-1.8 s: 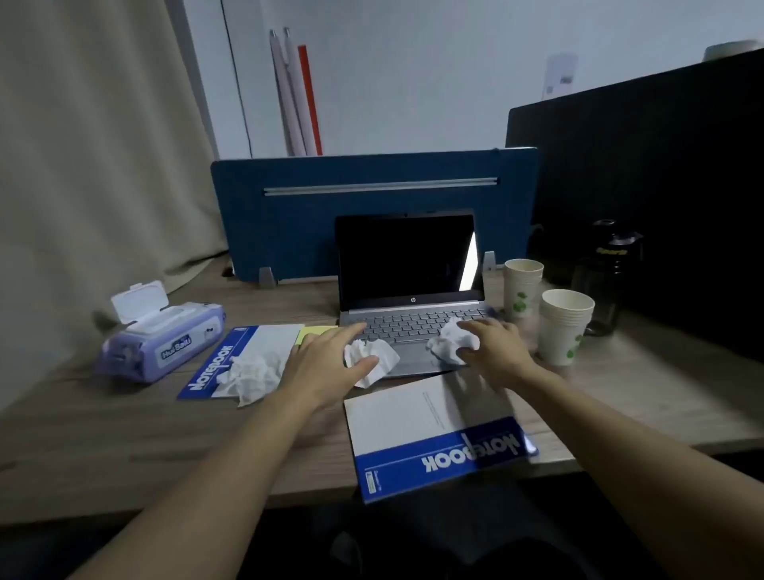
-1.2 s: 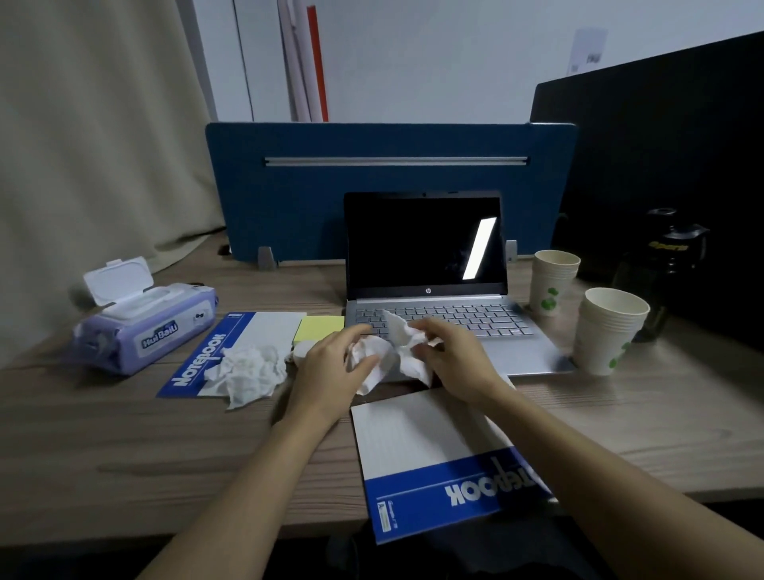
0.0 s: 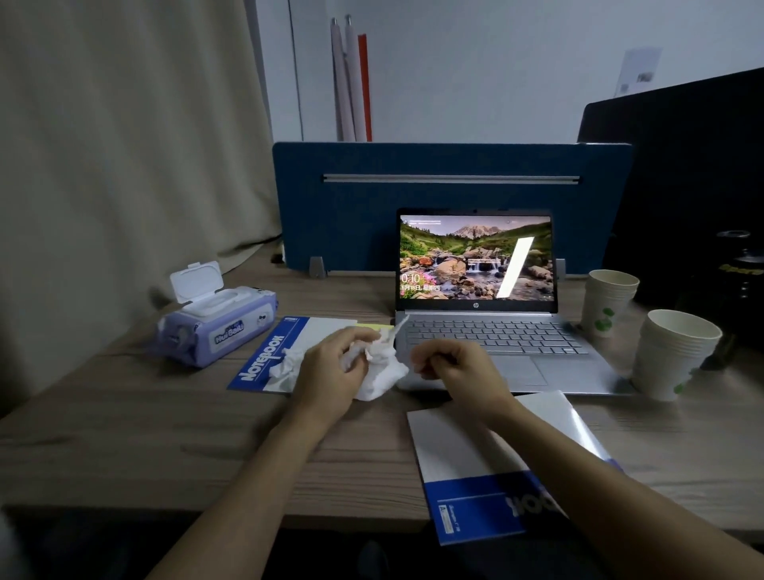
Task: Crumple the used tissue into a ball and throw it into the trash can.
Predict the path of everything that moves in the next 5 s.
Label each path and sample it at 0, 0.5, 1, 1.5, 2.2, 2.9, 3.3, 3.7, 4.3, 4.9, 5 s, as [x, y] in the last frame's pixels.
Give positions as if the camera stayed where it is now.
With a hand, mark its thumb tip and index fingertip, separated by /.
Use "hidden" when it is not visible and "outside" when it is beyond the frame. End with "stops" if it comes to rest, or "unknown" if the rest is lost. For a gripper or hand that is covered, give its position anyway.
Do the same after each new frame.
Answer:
crumpled white tissue: [377, 365] [262, 369] [264, 365] [278, 366] [268, 374] [274, 385] [305, 389] [458, 382] outside outside outside
crumpled white tissue: [288, 370] [288, 370] [294, 368] [304, 363] hidden hidden hidden hidden hidden hidden hidden
left hand: [364, 352]/[378, 338] [231, 363]/[242, 352] [256, 372]/[243, 354] [250, 372]/[256, 338] [260, 375]/[256, 341] [264, 385]/[266, 370] [296, 384]/[300, 370] [434, 371]/[437, 361] outside outside outside
right hand: [442, 360]/[415, 361] [347, 353]/[325, 350] [312, 381]/[307, 367] [333, 331]/[327, 319] [285, 353]/[277, 353] [294, 392]/[275, 369] [323, 385]/[315, 360] [483, 351]/[456, 351] outside outside outside

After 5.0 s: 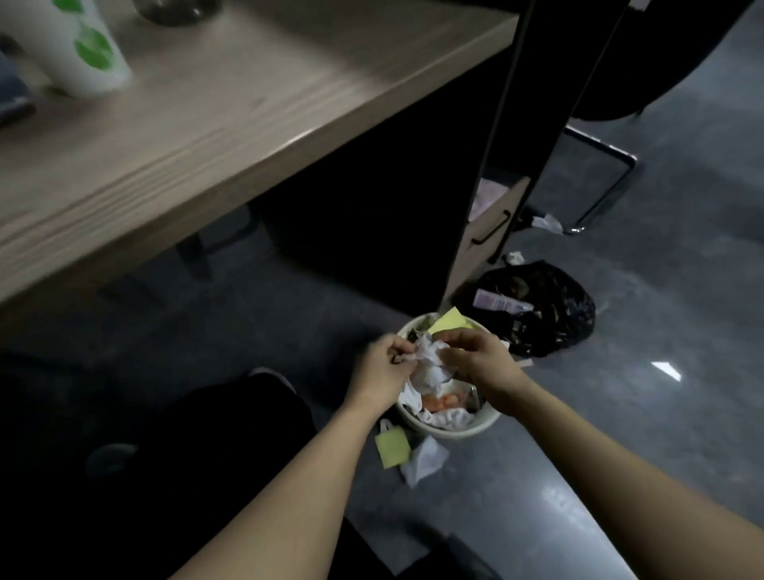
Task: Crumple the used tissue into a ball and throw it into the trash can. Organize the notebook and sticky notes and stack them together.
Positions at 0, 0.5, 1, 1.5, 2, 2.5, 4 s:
crumpled white tissue: [430, 361] [446, 394] [447, 410] [450, 415] [450, 415] hidden hidden
left hand: [424, 360]/[416, 352] [419, 401]/[439, 383] [416, 409]/[431, 398] [406, 359]/[414, 344] [272, 365]/[275, 339] outside unknown
right hand: [442, 354]/[434, 344] [466, 383]/[451, 372] [458, 388]/[450, 377] [439, 367]/[433, 359] [330, 335]/[325, 321] outside outside

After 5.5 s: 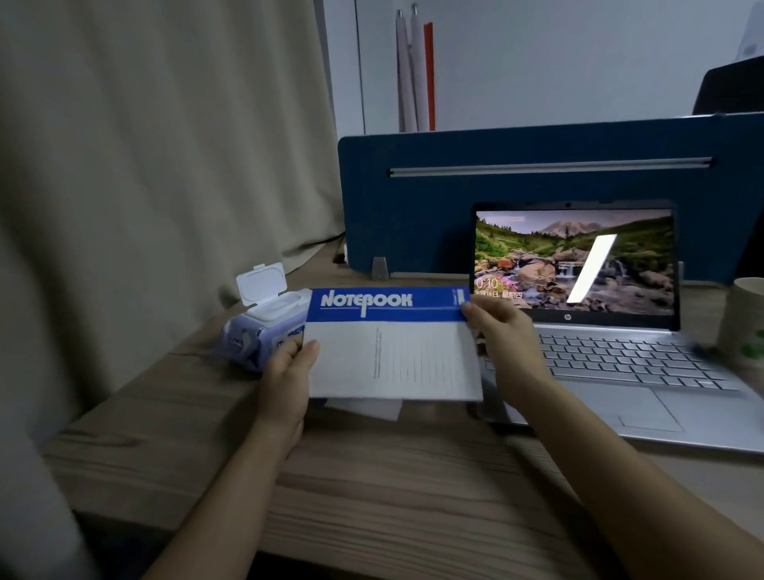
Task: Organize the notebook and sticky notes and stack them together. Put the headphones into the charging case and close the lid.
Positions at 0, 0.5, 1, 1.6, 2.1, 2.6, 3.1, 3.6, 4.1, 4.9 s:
blue and white notebook: [392, 343] [370, 354] [364, 357] [377, 354] stops
white earbud charging case: [435, 379] [435, 379] [435, 379] [435, 379] [448, 383] [472, 343] [471, 351] [464, 344] [444, 337] [403, 332]
left hand: [315, 340]/[322, 331] [304, 347]/[287, 328] [314, 364]/[306, 347] [316, 369]/[314, 359] [376, 365]/[383, 347] [470, 373]/[465, 325] [478, 370]/[470, 334] [458, 367]/[452, 338] [435, 335]/[448, 332] [385, 317]/[399, 322]
right hand: [465, 304]/[463, 302] [460, 327]/[459, 316] [426, 319]/[433, 306] [440, 321]/[428, 321] [441, 390]/[438, 365] [480, 344]/[474, 330] [478, 348]/[471, 343] [503, 320]/[487, 319] [482, 323]/[468, 291] [444, 347]/[433, 333]

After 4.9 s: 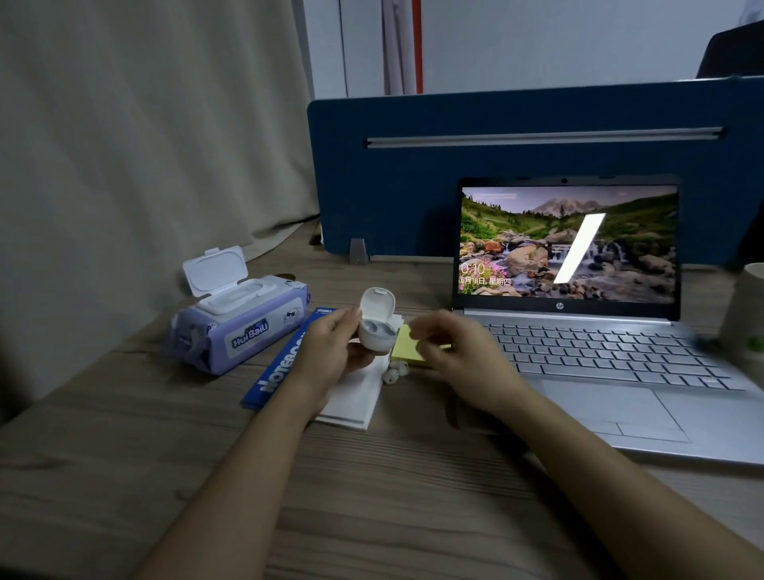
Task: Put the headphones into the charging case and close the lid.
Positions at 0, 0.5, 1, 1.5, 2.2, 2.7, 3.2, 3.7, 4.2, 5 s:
white earbud charging case: [377, 326] [362, 326] [396, 338] [403, 345] [354, 317] [380, 330] [396, 344] [399, 344] [401, 353] [406, 380]
white earbud: [402, 368] [401, 368] [418, 337] [399, 350] [348, 320] [373, 333] [388, 347] [390, 349] hidden hidden
white earbud: [390, 375] [390, 375] [390, 375] [390, 375] [402, 353] [411, 336] [410, 349] [405, 355] hidden hidden
left hand: [356, 309]/[372, 315] [340, 309]/[356, 315] [377, 320]/[395, 320] [387, 326]/[407, 325] [331, 306]/[351, 307] [359, 316]/[378, 321] [379, 324]/[400, 326] [382, 326]/[404, 316] [415, 368]/[415, 330] [393, 365]/[394, 333]
right hand: [422, 345]/[410, 328] [406, 369]/[403, 362] [418, 332]/[421, 340] [401, 332]/[409, 357] [389, 378]/[386, 374] [410, 339]/[411, 336] [421, 349]/[405, 340] [422, 330]/[411, 303] [440, 318]/[423, 333] [452, 319]/[437, 331]

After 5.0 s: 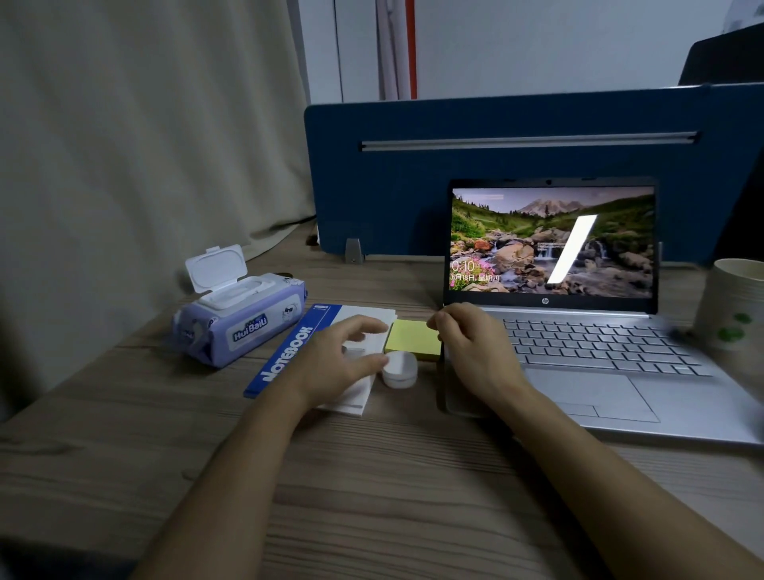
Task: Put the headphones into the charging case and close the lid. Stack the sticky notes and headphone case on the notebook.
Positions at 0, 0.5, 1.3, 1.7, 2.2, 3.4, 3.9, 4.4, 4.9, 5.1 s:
blue and white notebook: [326, 355] [344, 360] [357, 309] [365, 291] [362, 282] stops
yellow sticky note pad: [413, 337] [413, 337] [413, 337] [413, 337] [413, 337] [419, 336] [394, 309] [372, 282] stops
left hand: [387, 355]/[388, 326] [342, 412]/[333, 349] [357, 343]/[350, 318] [359, 318]/[359, 300] [359, 306]/[359, 290] [396, 347]/[399, 316] [391, 331]/[382, 288] [365, 297]/[361, 270] [357, 291]/[355, 276] [360, 290]/[351, 272]
right hand: [441, 311]/[428, 323] [452, 311]/[441, 321] [454, 317]/[447, 326] [444, 322]/[441, 324] [443, 323]/[440, 324] [460, 330]/[456, 330] [465, 328]/[453, 326] [456, 325]/[443, 324] stops

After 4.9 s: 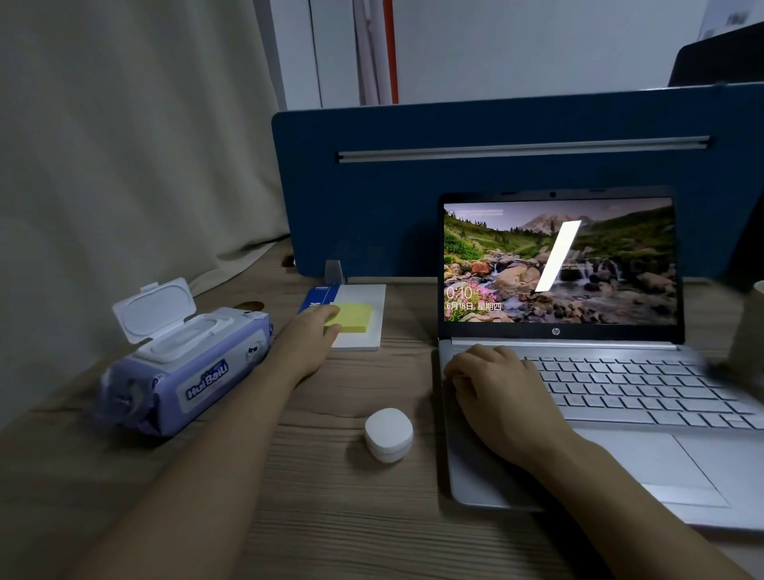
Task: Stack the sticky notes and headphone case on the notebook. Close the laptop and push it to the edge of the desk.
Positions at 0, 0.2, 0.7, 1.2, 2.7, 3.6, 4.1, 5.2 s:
blue and white notebook: [345, 315] [345, 315] [357, 318] [375, 317] [385, 319] stops
yellow sticky note pad: [349, 317] [348, 316] [381, 323] stops
white earbud charging case: [388, 434] [388, 434] [388, 434] [388, 434] [387, 440] [387, 332] [392, 337] [398, 333]
left hand: [336, 323]/[334, 305] [340, 323]/[329, 301] [362, 331]/[331, 309] [381, 332]/[349, 303] [392, 473]/[401, 402] [401, 341]/[380, 308] [410, 347]/[394, 312] [469, 345]/[453, 310]
right hand: [458, 374]/[443, 369] [455, 373]/[442, 368] [453, 372]/[442, 366] [456, 374]/[445, 370] [472, 382]/[458, 377] [474, 370]/[460, 362] [489, 367]/[479, 357] [552, 237]/[556, 199]

